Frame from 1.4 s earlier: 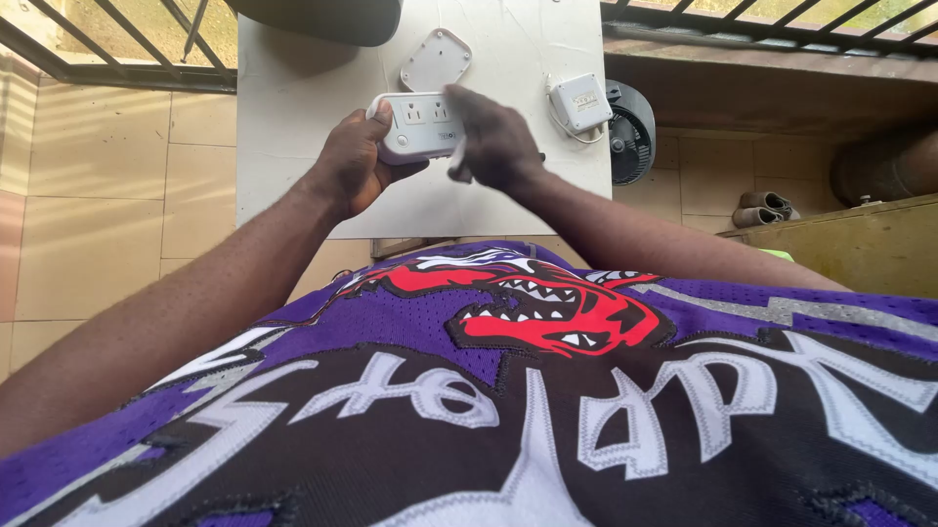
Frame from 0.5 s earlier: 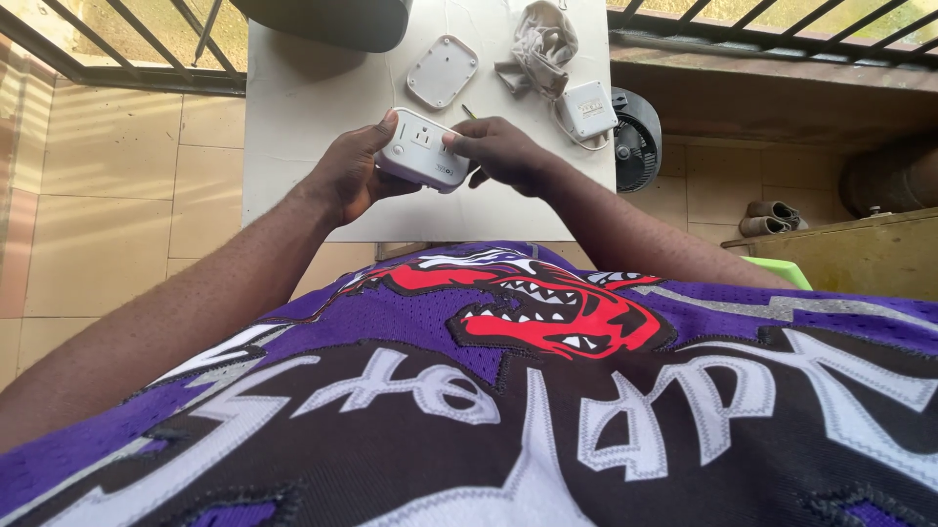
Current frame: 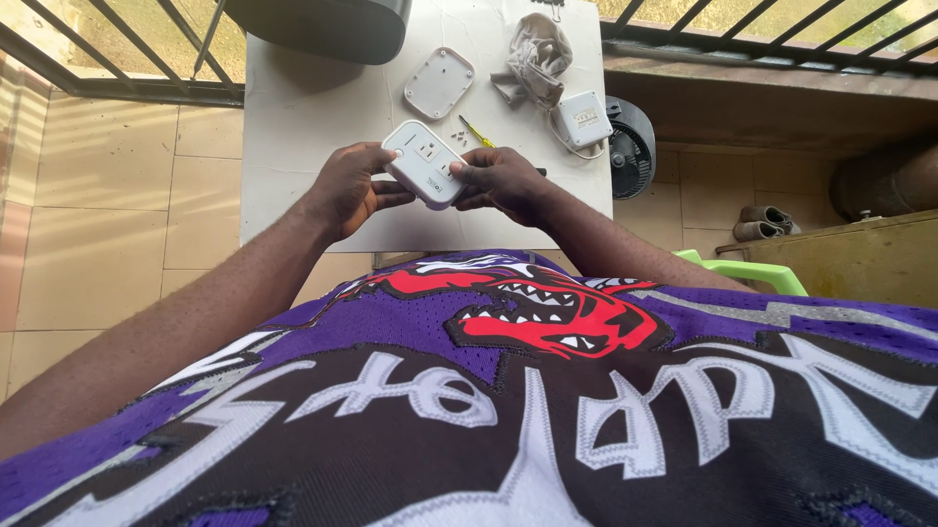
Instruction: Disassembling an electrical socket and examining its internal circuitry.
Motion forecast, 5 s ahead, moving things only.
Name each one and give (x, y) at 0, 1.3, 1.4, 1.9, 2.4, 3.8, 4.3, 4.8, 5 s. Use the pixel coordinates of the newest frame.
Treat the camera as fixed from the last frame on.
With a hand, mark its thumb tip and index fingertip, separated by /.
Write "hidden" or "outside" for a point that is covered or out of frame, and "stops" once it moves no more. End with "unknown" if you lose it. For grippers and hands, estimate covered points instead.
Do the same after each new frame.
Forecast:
left hand: (391, 150)/(405, 153) (394, 160)/(392, 157) (395, 160)/(393, 156) (394, 158)/(394, 153) (395, 175)/(392, 181) (375, 141)/(384, 173) (388, 154)/(390, 171) (399, 169)/(390, 177) (401, 167)/(390, 179)
right hand: (455, 163)/(448, 173) (447, 177)/(447, 185) (446, 178)/(448, 185) (445, 176)/(444, 177) (443, 184)/(446, 181) (431, 206)/(462, 171) (428, 205)/(462, 172) (429, 212)/(458, 162) (428, 213)/(461, 169)

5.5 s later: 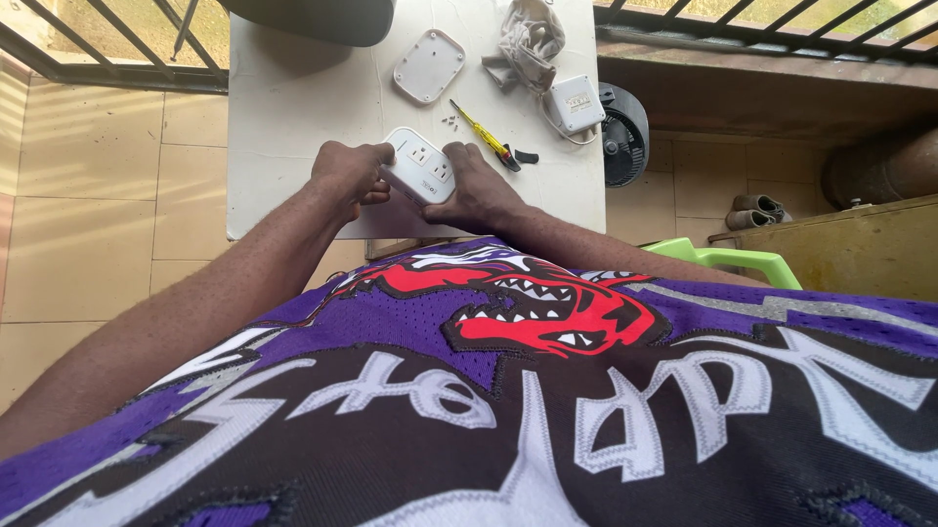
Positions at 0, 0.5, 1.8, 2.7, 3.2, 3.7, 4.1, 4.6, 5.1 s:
white power socket housing: (419, 165) (419, 165) (423, 153) (422, 156) (424, 132) (419, 137) (419, 146) (432, 164) (443, 162)
left hand: (390, 159)/(379, 175) (393, 160)/(384, 173) (390, 148)/(382, 172) (391, 151)/(388, 168) (387, 107)/(379, 131) (397, 124)/(396, 142) (394, 130)/(393, 146) (430, 145)/(407, 129) (442, 157)/(427, 123)
right hand: (425, 217)/(445, 153) (430, 218)/(448, 150) (440, 187)/(459, 120) (441, 188)/(454, 128) (450, 140)/(444, 142) (444, 148)/(436, 148) (434, 165)/(437, 165) (415, 179)/(411, 143) (430, 180)/(435, 127)

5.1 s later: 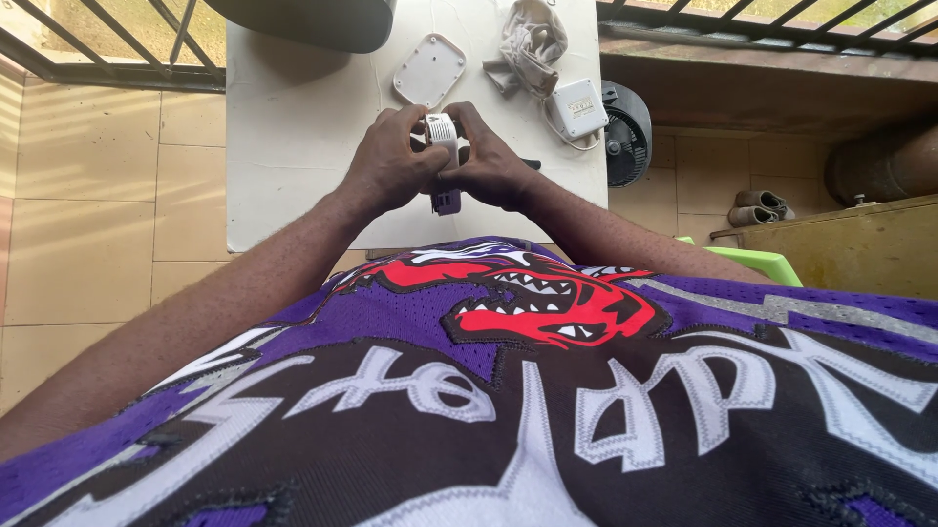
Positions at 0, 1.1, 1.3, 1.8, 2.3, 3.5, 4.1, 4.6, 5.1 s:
white power socket housing: (443, 158) (446, 146) (444, 147) (438, 159) (433, 171) (434, 149) (436, 140) (437, 148) (425, 60)
left hand: (441, 154)/(427, 120) (426, 143)/(431, 124) (430, 135)/(432, 134) (422, 150)/(435, 149) (416, 161)/(428, 169) (413, 142)/(435, 168) (417, 132)/(430, 161) (415, 145)/(431, 185) (396, 38)/(423, 82)
right hand: (429, 176)/(435, 124) (421, 200)/(448, 106) (418, 201)/(445, 105) (419, 214)/(436, 122) (418, 226)/(434, 129) (417, 199)/(428, 106) (420, 192)/(433, 99) (420, 197)/(434, 108) (407, 118)/(436, 4)

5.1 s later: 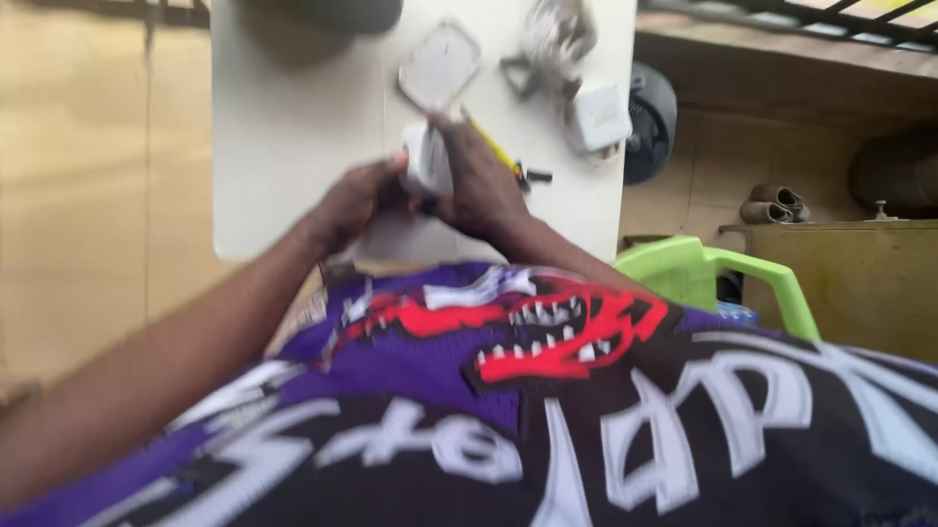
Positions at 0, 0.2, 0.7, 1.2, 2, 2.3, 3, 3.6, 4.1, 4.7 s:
white power socket housing: (427, 160) (426, 210) (428, 254) (430, 251) (419, 250) (433, 248) (433, 246) (430, 265) (443, 240) (450, 226)
left hand: (400, 145)/(425, 176) (403, 206)/(427, 230) (404, 247)/(430, 269) (401, 247)/(425, 261) (407, 244)/(422, 231) (417, 242)/(439, 233) (419, 241)/(436, 242) (425, 253)/(441, 253) (427, 239)/(437, 233) (434, 225)/(429, 226)
right hand: (411, 209)/(434, 114) (416, 258)/(427, 171) (423, 300)/(429, 218) (424, 301)/(428, 216) (412, 293)/(421, 211) (428, 291)/(421, 215) (427, 295)/(424, 213) (439, 302)/(420, 232) (426, 284)/(444, 209) (419, 263)/(465, 194)

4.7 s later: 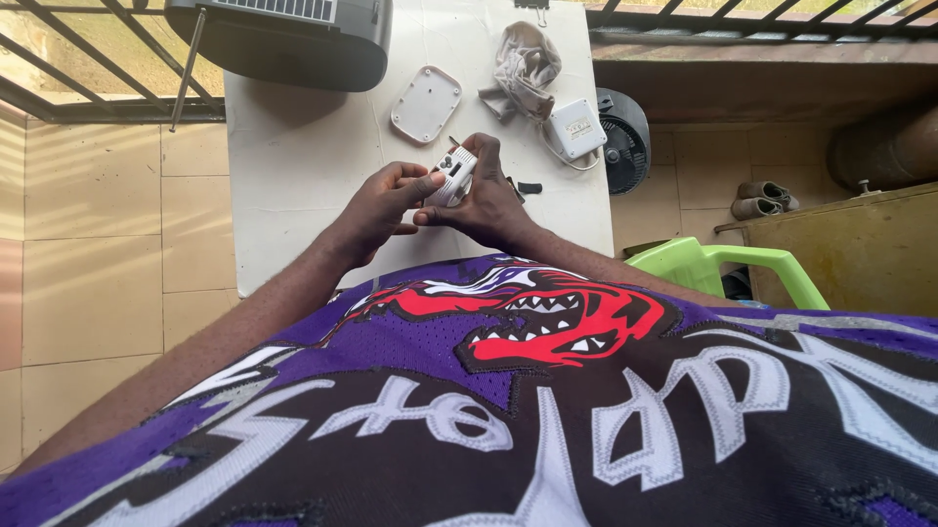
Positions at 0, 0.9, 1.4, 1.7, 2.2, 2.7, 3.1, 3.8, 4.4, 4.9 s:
white power socket housing: (451, 177) (422, 198) (425, 202) (425, 204) (425, 200) (424, 196) (426, 200) (408, 194) (391, 190) (391, 192)
socket circuit board: hidden hidden hidden hidden hidden hidden hidden (450, 198) (442, 185) (444, 178)
left hand: (434, 174)/(429, 179) (425, 170)/(408, 159) (430, 180)/(430, 179) (422, 189)/(427, 176) (421, 190)/(427, 174) (450, 222)/(429, 159) (450, 245)/(431, 176) (435, 238)/(410, 170) (408, 231)/(398, 155) (415, 203)/(365, 152)
right hand: (418, 215)/(466, 144) (436, 189)/(445, 179) (436, 192)/(436, 184) (423, 204)/(431, 181) (422, 192)/(431, 178) (436, 176)/(432, 184) (428, 192)/(428, 202) (462, 180)/(455, 182) (462, 171)/(457, 170) (459, 178)/(458, 155)

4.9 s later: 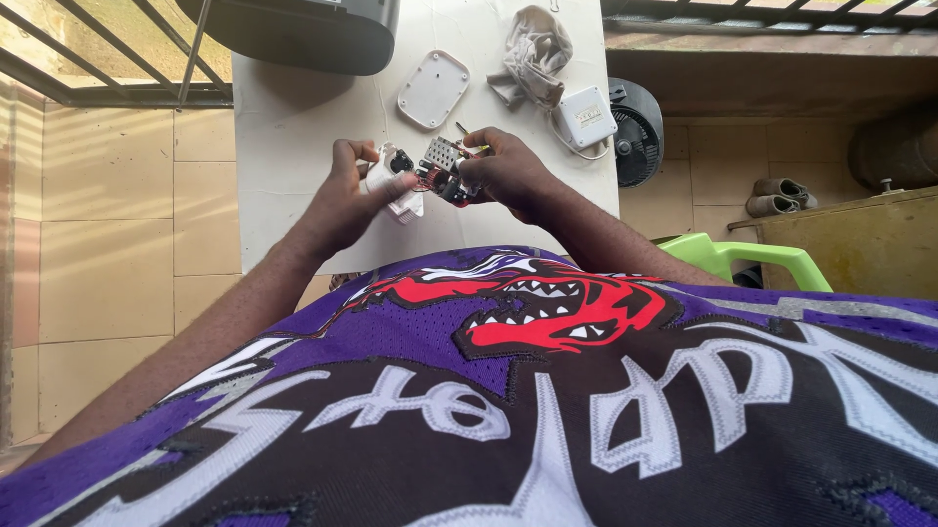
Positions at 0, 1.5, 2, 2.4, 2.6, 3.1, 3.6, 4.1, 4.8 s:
white power socket housing: (393, 183) (400, 197) (402, 197) (402, 198) (399, 200) (406, 201) (406, 199) (396, 189) (388, 154)
socket circuit board: (447, 170) (449, 191) (448, 185) (450, 185) (450, 190) (454, 188) (455, 177) (447, 172) (448, 154)
left hand: (417, 195)/(367, 142) (390, 186)/(372, 154) (389, 185)/(367, 158) (391, 185)/(367, 160) (387, 187)/(370, 158) (391, 181)/(379, 162) (377, 176)/(380, 178) (375, 185)/(372, 171) (391, 185)/(378, 157)
right hand: (462, 170)/(461, 146) (465, 170)/(465, 183) (458, 166)/(466, 179) (462, 164)/(469, 178) (461, 168)/(471, 179) (459, 169)/(469, 175) (454, 155)/(471, 160) (453, 165)/(471, 159) (462, 163)/(473, 149)

